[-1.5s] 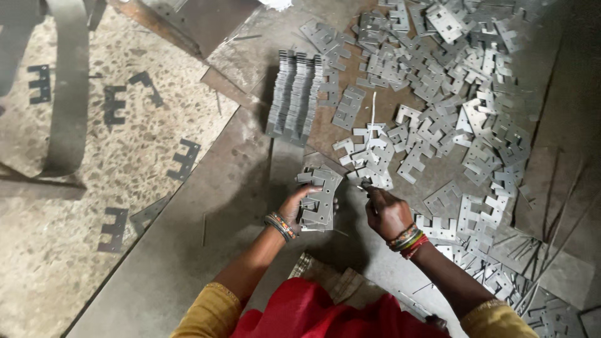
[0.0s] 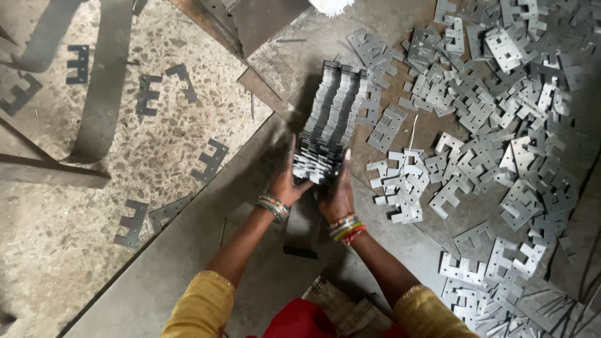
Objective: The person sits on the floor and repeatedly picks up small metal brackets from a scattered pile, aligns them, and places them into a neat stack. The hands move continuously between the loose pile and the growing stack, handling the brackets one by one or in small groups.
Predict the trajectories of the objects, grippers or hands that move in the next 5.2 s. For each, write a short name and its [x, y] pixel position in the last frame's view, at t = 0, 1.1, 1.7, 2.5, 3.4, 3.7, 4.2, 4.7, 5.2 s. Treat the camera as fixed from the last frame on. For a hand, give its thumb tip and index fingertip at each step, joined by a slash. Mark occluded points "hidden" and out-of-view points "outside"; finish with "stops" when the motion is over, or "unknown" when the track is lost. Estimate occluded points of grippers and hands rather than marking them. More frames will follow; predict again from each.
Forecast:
left hand: [315, 183]/[291, 137] [315, 181]/[295, 127] [342, 174]/[335, 139] [388, 167]/[373, 154] [401, 174]/[390, 162] [404, 177]/[382, 144] [386, 176]/[377, 162] [386, 200]/[381, 197] [386, 210]/[375, 190]
right hand: [320, 181]/[349, 148] [323, 180]/[341, 143] [425, 166]/[440, 145] [431, 221]/[447, 206] [423, 253]/[422, 246] [409, 238]/[414, 229] [441, 261]/[445, 257] [420, 242]/[439, 234] [430, 263]/[438, 257]

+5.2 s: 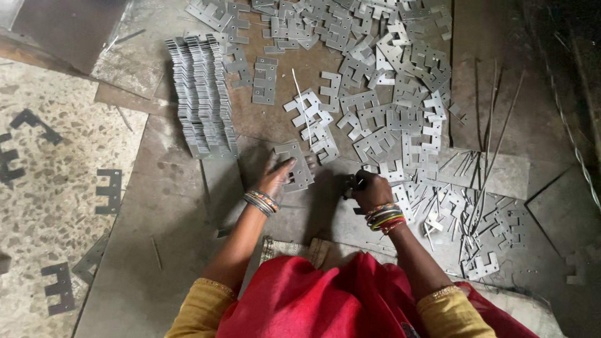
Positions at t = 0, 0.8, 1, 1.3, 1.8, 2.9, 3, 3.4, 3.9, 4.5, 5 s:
bundle of E-shaped metal brackets: [293, 167] [276, 176] [278, 173] [273, 178] [276, 183] [262, 180] [265, 181] [271, 186] [290, 192] [296, 188] [323, 190]
thin metal strip: [300, 99] [300, 99] [300, 99] [300, 99] [300, 99] hidden hidden hidden [319, 165] hidden hidden
E-shaped metal bracket: [330, 92] [330, 92] [330, 92] [330, 92] [330, 92] [330, 92] [330, 92] [311, 118] [319, 121] stops
left hand: [292, 164]/[280, 150] [255, 154]/[283, 162] [271, 165]/[287, 160] [268, 164]/[280, 165] [258, 156]/[279, 157] [248, 161]/[267, 160] [250, 161]/[267, 158] [260, 167]/[278, 170] [281, 163]/[304, 174] [307, 188]/[308, 164] [334, 180]/[327, 172]
right hand: [348, 191]/[353, 181] [310, 158]/[318, 137] [319, 151]/[329, 134] [325, 169]/[328, 157] [292, 148]/[315, 122] [315, 163]/[313, 147] [312, 138]/[318, 117] [315, 149]/[314, 134] [345, 151]/[336, 148] [433, 202]/[429, 185] [381, 183]/[374, 170]

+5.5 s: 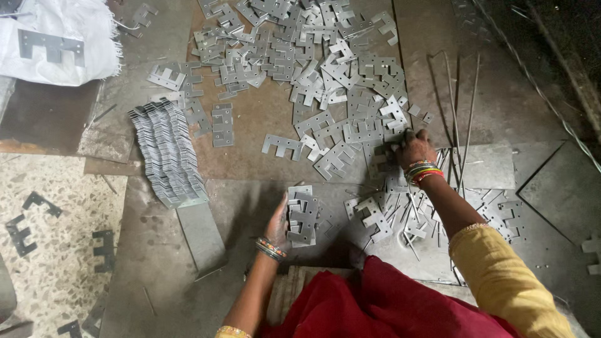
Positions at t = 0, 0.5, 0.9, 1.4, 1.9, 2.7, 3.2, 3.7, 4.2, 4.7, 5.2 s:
bundle of E-shaped metal brackets: [301, 216] [301, 212] [303, 212] [303, 213] [295, 220] [290, 225] [289, 225] [297, 214] [286, 220] [290, 215] [296, 220]
left hand: [284, 193]/[303, 185] [292, 195]/[306, 188] [292, 193]/[314, 195] [290, 199]/[306, 198] [279, 205]/[295, 203] [273, 205]/[298, 207] [279, 206]/[297, 207] [284, 209]/[297, 206] [271, 206]/[293, 205] [275, 201]/[296, 198] [273, 206]/[293, 201]
right hand: [396, 148]/[407, 134] [374, 168]/[371, 157] [371, 172]/[350, 169] [347, 188]/[341, 175] [331, 185]/[322, 171] [341, 176]/[323, 157] [320, 161]/[329, 145] [328, 193]/[319, 176] [334, 149]/[330, 130] [327, 161]/[325, 156] [330, 148]/[328, 139]

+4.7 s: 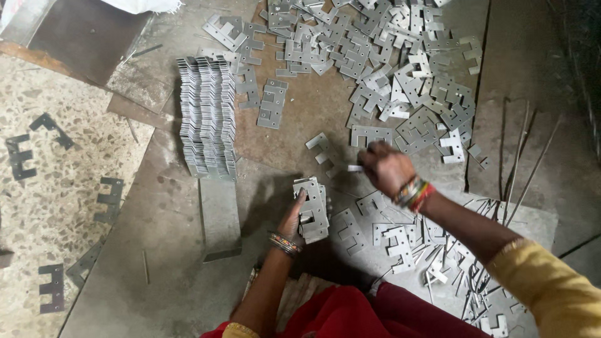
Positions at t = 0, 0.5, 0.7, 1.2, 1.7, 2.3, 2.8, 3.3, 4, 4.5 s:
bundle of E-shaped metal brackets: [312, 209] [313, 215] [308, 206] [300, 210] [303, 210] [313, 209] [315, 222] [312, 224] [318, 223] [315, 217]
left hand: [301, 191]/[321, 193] [294, 195]/[313, 194] [287, 193]/[307, 188] [289, 197]/[303, 195] [280, 196]/[306, 193] [291, 192]/[317, 192] [275, 194]/[322, 196] [273, 196]/[317, 201] [301, 200]/[319, 207] [297, 200]/[321, 201]
right hand: [366, 165]/[366, 159] [373, 152]/[371, 142] [330, 173]/[333, 151] [328, 157]/[336, 145] [453, 98]/[462, 68] [388, 137]/[382, 113] [446, 156]/[451, 143] [413, 158]/[415, 148] [389, 165]/[404, 156] [374, 161]/[389, 140]

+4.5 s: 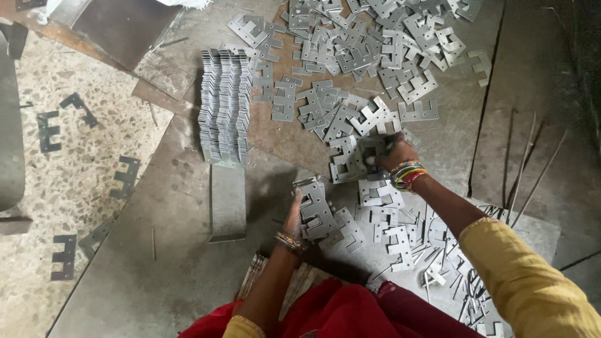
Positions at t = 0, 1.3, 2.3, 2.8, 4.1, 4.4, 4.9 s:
bundle of E-shaped metal brackets: [314, 209] [329, 211] [315, 208] [314, 212] [317, 212] [322, 210] [325, 213]
E-shaped metal bracket: hidden hidden hidden hidden [374, 171] [389, 171] [335, 204]
left hand: [298, 191]/[321, 194] [319, 202]/[333, 204] [300, 199]/[317, 199] [302, 202]/[317, 200] [304, 201]/[319, 199] [310, 203]/[322, 200] [304, 202]/[321, 199]
right hand: [374, 160]/[390, 141] [353, 181]/[340, 162] [381, 187]/[362, 181] [388, 184]/[372, 177] [385, 185]/[382, 172] [388, 186]/[402, 168] [370, 195]/[366, 180]

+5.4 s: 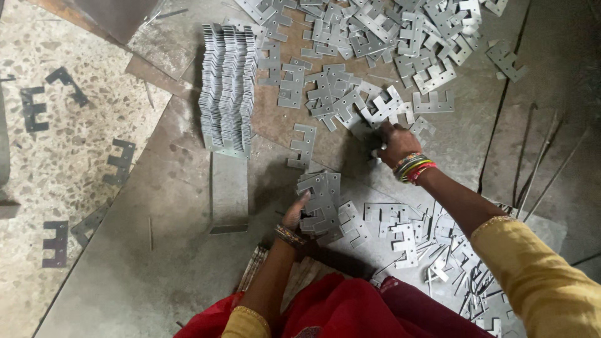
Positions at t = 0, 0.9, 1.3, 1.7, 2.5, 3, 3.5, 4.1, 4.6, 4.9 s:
bundle of E-shaped metal brackets: [320, 202] [319, 207] [317, 203] [307, 207] [303, 209] [286, 219] [281, 205] [307, 220] [290, 215] [292, 208]
E-shaped metal bracket: [421, 131] [419, 155] [308, 190] [284, 193] [277, 197] [258, 211] hidden hidden hidden hidden
left hand: [307, 194]/[320, 192] [308, 197]/[321, 194] [305, 202]/[317, 197] [305, 206]/[315, 207] [302, 209]/[313, 206] [286, 216]/[298, 211] [293, 221]/[268, 182] [307, 229]/[308, 197] [252, 202]/[265, 184] [260, 186]/[271, 177]
right hand: [377, 152]/[382, 131] [422, 156]/[423, 138] [378, 164]/[378, 147] [381, 131]/[370, 115] [326, 201]/[320, 190] [310, 225]/[308, 196] [295, 233]/[287, 219] [307, 241]/[305, 200] [305, 232]/[301, 191] [298, 228]/[303, 191]

